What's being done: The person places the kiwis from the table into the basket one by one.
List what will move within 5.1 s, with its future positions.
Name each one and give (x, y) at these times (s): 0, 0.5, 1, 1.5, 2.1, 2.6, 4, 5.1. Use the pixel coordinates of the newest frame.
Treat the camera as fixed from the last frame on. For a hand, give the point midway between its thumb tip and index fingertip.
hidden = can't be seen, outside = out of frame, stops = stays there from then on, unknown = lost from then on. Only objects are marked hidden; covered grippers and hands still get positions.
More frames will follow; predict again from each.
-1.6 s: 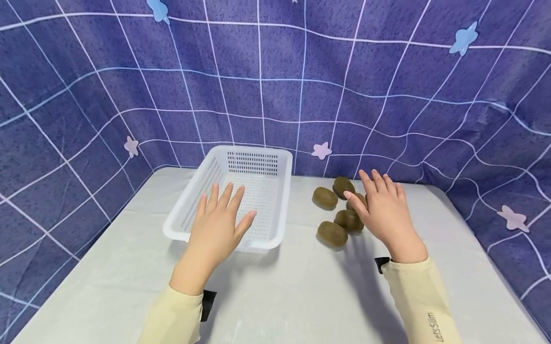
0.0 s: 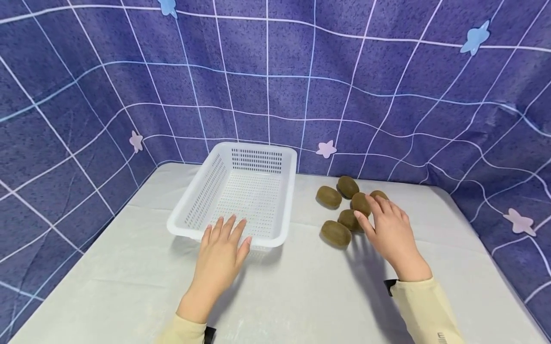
brown kiwi: (336, 234) (336, 234) (336, 234) (336, 234) (333, 233) (333, 235) (330, 216) (294, 174)
right hand: (356, 204) (358, 207) (356, 211) (342, 218) (329, 233) (330, 233) (323, 217) (287, 173)

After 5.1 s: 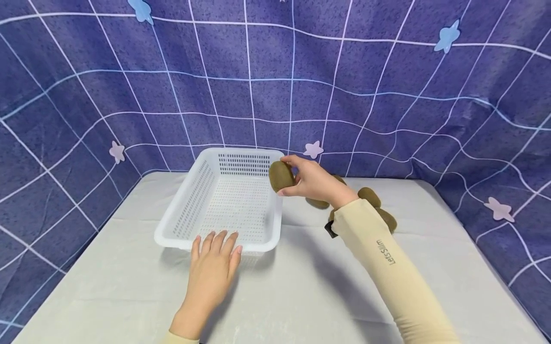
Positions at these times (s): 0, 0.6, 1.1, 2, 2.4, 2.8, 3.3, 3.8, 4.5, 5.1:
brown kiwi: (281, 177) (257, 164) (240, 168) (235, 196) (231, 201) stops
right hand: (274, 176) (250, 164) (233, 164) (228, 194) (231, 188) (231, 174) (254, 156) (284, 156) (320, 169) (340, 189)

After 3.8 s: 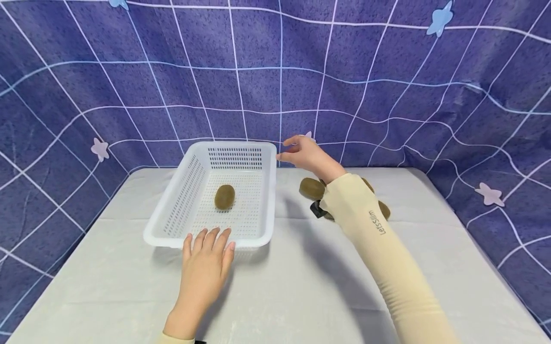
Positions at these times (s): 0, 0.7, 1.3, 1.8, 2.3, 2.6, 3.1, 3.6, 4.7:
brown kiwi: (336, 210) (336, 210) (336, 210) (336, 210) (334, 206) (334, 207) (335, 207) (335, 204) (322, 188)
right hand: (274, 150) (312, 161) (333, 182) (333, 195) (332, 204) (332, 203) (334, 203) (333, 201) (317, 185)

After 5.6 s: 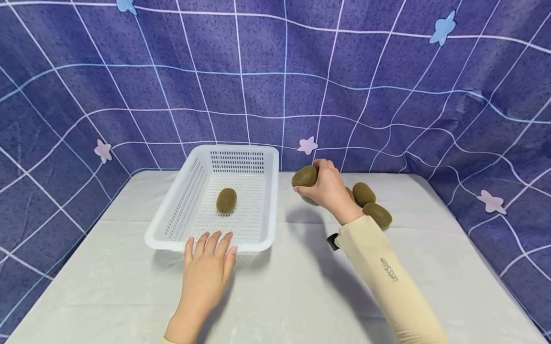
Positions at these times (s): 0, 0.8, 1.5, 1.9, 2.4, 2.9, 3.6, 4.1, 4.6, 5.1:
brown kiwi: (306, 178) (287, 166) (261, 156) (247, 154) (241, 168) (236, 231) stops
right hand: (299, 175) (281, 164) (255, 153) (240, 153) (235, 166) (237, 174) (232, 167) (234, 157) (250, 151) (278, 146)

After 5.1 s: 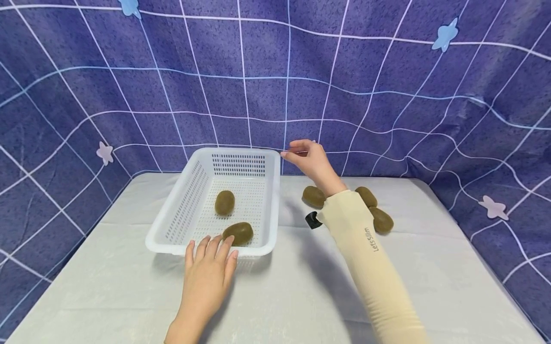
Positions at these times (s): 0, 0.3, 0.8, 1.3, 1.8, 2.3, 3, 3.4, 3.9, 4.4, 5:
brown kiwi: (381, 221) (381, 221) (381, 221) (381, 221) (381, 221) (381, 221) (375, 220) (376, 220) (374, 211) (361, 201) (334, 189)
right hand: (280, 150) (298, 151) (324, 157) (351, 164) (371, 184) (373, 202) (368, 216) (369, 215) (367, 206) (354, 197) (326, 184)

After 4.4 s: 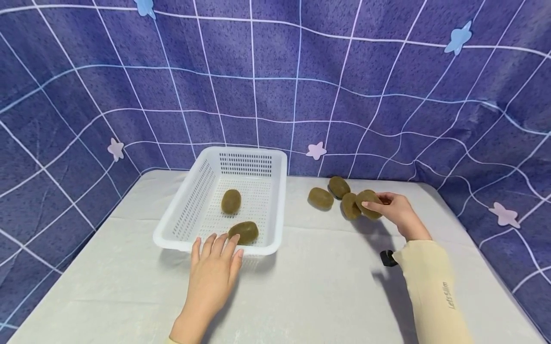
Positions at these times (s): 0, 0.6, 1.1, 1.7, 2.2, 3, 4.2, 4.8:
brown kiwi: (369, 204) (341, 190) (316, 177) (285, 168) (264, 167) (253, 188) (257, 214) (257, 214)
right hand: (361, 199) (333, 186) (308, 174) (278, 166) (256, 164) (246, 182) (248, 176) (250, 167)

